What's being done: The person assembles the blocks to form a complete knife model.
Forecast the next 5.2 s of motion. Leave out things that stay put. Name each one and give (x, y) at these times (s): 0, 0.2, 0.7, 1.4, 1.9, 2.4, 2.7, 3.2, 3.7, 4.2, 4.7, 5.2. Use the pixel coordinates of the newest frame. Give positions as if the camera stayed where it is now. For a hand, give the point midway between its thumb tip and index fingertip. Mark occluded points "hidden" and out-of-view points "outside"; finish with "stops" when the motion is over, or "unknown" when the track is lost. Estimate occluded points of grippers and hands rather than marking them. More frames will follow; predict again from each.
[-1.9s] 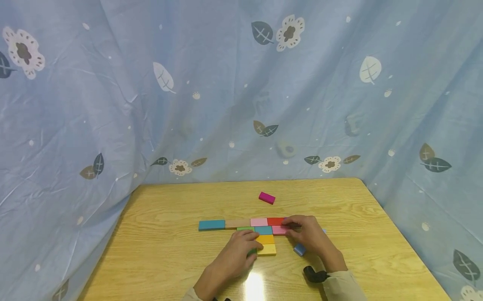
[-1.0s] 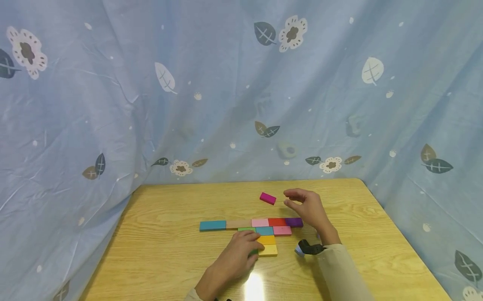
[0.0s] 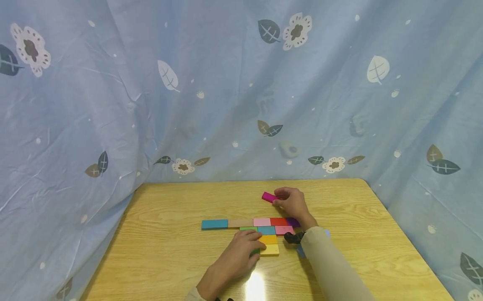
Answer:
magenta rectangular block: (269, 197) (270, 198) (287, 208) (300, 233) (289, 238) stops
small light blue square block: (328, 233) (328, 233) (328, 233) (328, 233) (328, 233) (328, 233) (328, 233) (328, 233) (328, 233) (325, 234) (325, 234) (312, 226)
right hand: (276, 199) (276, 198) (295, 209) (308, 234) (297, 238) (294, 239) (293, 240) (298, 234) (331, 227) (330, 233) (330, 234) (317, 225)

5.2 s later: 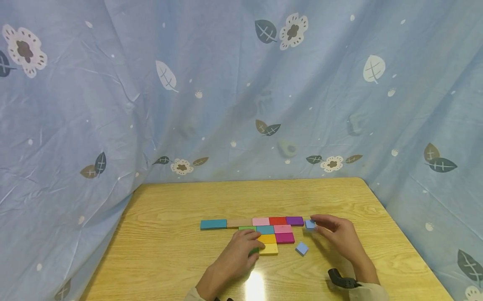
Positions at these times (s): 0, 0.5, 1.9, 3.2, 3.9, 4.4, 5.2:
small light blue square block: (310, 225) (298, 226) stops
right hand: (315, 224) (302, 226) (299, 231) (305, 233) (307, 249) (305, 250) (303, 242)

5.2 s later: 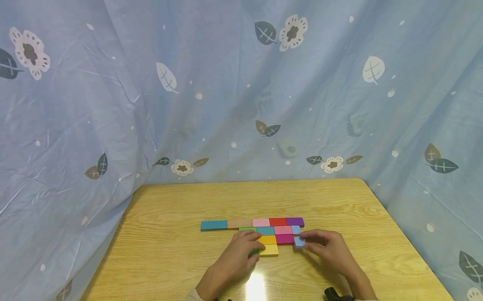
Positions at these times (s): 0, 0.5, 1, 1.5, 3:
small light blue square block: (300, 242) (286, 242) (284, 246) stops
right hand: (303, 243) (289, 244) (287, 247) (284, 250) (283, 250)

